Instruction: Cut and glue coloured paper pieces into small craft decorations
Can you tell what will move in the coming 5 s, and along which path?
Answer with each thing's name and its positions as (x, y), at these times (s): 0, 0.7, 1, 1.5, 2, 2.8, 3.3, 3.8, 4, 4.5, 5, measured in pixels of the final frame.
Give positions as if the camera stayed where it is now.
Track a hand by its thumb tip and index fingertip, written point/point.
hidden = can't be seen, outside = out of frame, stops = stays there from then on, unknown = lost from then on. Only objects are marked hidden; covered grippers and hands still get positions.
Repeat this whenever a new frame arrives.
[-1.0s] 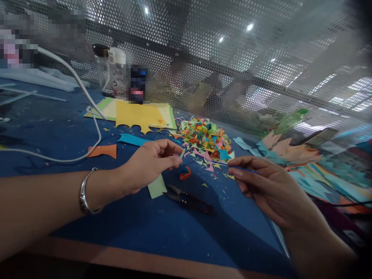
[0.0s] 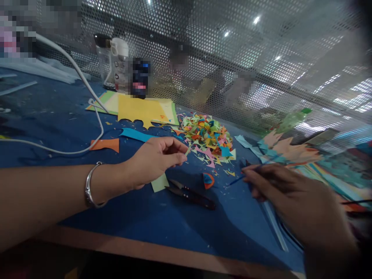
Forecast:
thin blue stick tool: (253, 170) (198, 160) (199, 164) (197, 169) (197, 170) (202, 173) stops
small pale green paper strip: (187, 153) (186, 155) (185, 159) (183, 171) (184, 174) (182, 174) (181, 166) (180, 170) (180, 173) (181, 173) (188, 164)
left hand: (189, 158)/(187, 155) (188, 160)/(186, 158) (189, 164)/(188, 160) (192, 156)/(183, 167) (197, 169)/(182, 173) (191, 168)/(185, 171) (188, 163)/(189, 160) (188, 169)/(188, 166) (188, 170)/(188, 169) (190, 170)/(189, 171) (188, 169)/(188, 164)
right hand: (242, 176)/(242, 177) (204, 166)/(198, 167) (204, 168)/(198, 170) (203, 173)/(196, 176) (204, 175)/(197, 178) (206, 178)/(200, 179) (208, 175)/(203, 177) (205, 177)/(204, 182) (205, 177)/(204, 183) stops

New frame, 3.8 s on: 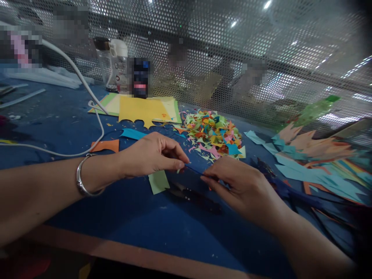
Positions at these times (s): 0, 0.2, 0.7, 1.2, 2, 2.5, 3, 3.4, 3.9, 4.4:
thin blue stick tool: (202, 174) (202, 175) (203, 177) (203, 175) (204, 175) (204, 175) (206, 174) (207, 170) (212, 157) (216, 147)
small pale green paper strip: (178, 170) (179, 173) (179, 174) (187, 164) hidden hidden hidden hidden hidden hidden
left hand: (187, 169)/(187, 166) (187, 171)/(188, 170) (189, 170)/(188, 171) (186, 170)/(188, 164) (186, 173)/(188, 162) (186, 167)/(187, 156) (186, 162)/(186, 152) (186, 158)/(184, 148) (176, 140)/(173, 134) (181, 143)/(176, 139)
right hand: (207, 177)/(206, 183) (207, 177)/(206, 184) (208, 178)/(207, 186) (206, 177)/(209, 185) (208, 177)/(209, 187) (208, 178)/(209, 186) (208, 176)/(206, 181) (212, 175)/(207, 175) (218, 167)/(216, 170) (222, 159)/(219, 156)

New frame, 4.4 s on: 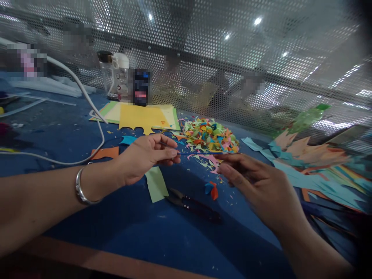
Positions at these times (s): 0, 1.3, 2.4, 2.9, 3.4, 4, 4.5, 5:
thin blue stick tool: (214, 154) (224, 153) (222, 157) (224, 157) (214, 158) (206, 165) (204, 178) (200, 176)
small pale green paper strip: hidden hidden (178, 160) (179, 160) (180, 163) (185, 173) (185, 178) (185, 178)
left hand: (180, 151)/(175, 147) (181, 154)/(177, 152) (180, 162)/(180, 153) (180, 162)/(177, 151) (182, 165)/(177, 148) (189, 169)/(181, 149) (188, 174)/(187, 155) (184, 159)/(186, 155)
right hand: (220, 166)/(217, 164) (245, 149)/(245, 165) (224, 156)/(223, 157) (226, 156)/(228, 156) (218, 162)/(219, 164) (209, 168)/(207, 169) (213, 169)/(209, 170) (218, 176)/(213, 179)

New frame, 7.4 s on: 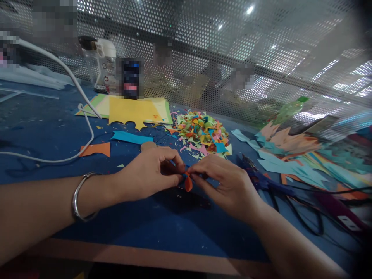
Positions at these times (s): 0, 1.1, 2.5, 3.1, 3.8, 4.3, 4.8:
orange and blue paper flower: (187, 181) (179, 157) (179, 156) (183, 166) stops
dark blue glue gun: (263, 182) (263, 182) (265, 187) (249, 192) (249, 195) (247, 196) (246, 195)
left hand: (181, 179)/(183, 174) (177, 157)/(170, 155) (179, 160)/(174, 155) (182, 167)/(177, 163) (182, 169)/(177, 163) (182, 170)/(177, 166) (182, 170)/(178, 166)
right hand: (196, 174)/(189, 176) (266, 173)/(261, 168) (249, 190)/(246, 186) (232, 197)/(226, 189) (233, 202)/(228, 197) stops

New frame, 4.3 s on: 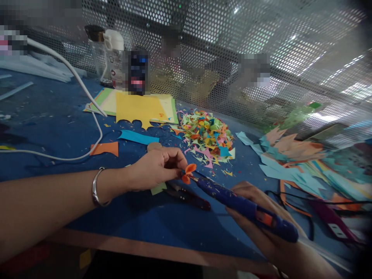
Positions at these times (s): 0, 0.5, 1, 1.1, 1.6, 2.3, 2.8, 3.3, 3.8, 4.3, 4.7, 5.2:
small pale green paper strip: (181, 171) (181, 171) (181, 171) (181, 171) (181, 171) (181, 171) (181, 171) (186, 166) (189, 165) (189, 167) stops
orange and blue paper flower: (188, 174) (188, 173) (189, 176) (188, 175) (185, 165) (181, 152) (181, 153) (179, 152) (181, 154) (185, 157) stops
dark blue glue gun: (247, 208) (247, 207) (252, 208) (256, 208) (271, 204) (246, 183) (253, 194) stops
left hand: (188, 176)/(183, 172) (187, 176)/(184, 172) (189, 178)/(184, 174) (189, 178)/(184, 173) (185, 169)/(182, 165) (179, 155)/(176, 151) (180, 156)/(178, 152) (180, 152)/(176, 152) (182, 155)/(178, 152) (188, 156)/(183, 155) stops
right hand: (230, 209)/(230, 205) (231, 209)/(228, 205) (235, 209)/(232, 203) (238, 209)/(235, 204) (253, 204)/(252, 196) (253, 191)/(250, 184) (191, 175)/(189, 174) (191, 171)/(190, 174) stops

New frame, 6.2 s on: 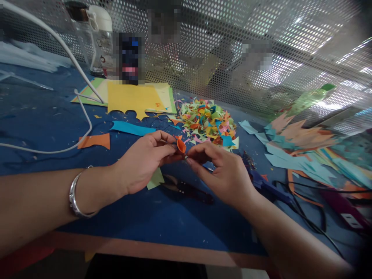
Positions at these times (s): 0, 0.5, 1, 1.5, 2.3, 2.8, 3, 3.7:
orange and blue paper flower: (181, 145) (181, 146) (180, 144) (180, 142) (184, 152) (185, 158) (185, 158) (184, 164)
left hand: (181, 148)/(175, 144) (181, 149)/(176, 146) (181, 148)/(177, 144) (180, 144)/(175, 142) (184, 153)/(182, 151) (186, 157)/(184, 156) (186, 158)/(185, 156) (181, 165)/(184, 163)
right hand: (191, 161)/(189, 160) (191, 160)/(189, 161) (191, 159)/(189, 160) (192, 159)/(189, 159) (198, 158)/(196, 160) (193, 159)/(193, 158) (194, 159)/(195, 159) (191, 166)/(195, 167)

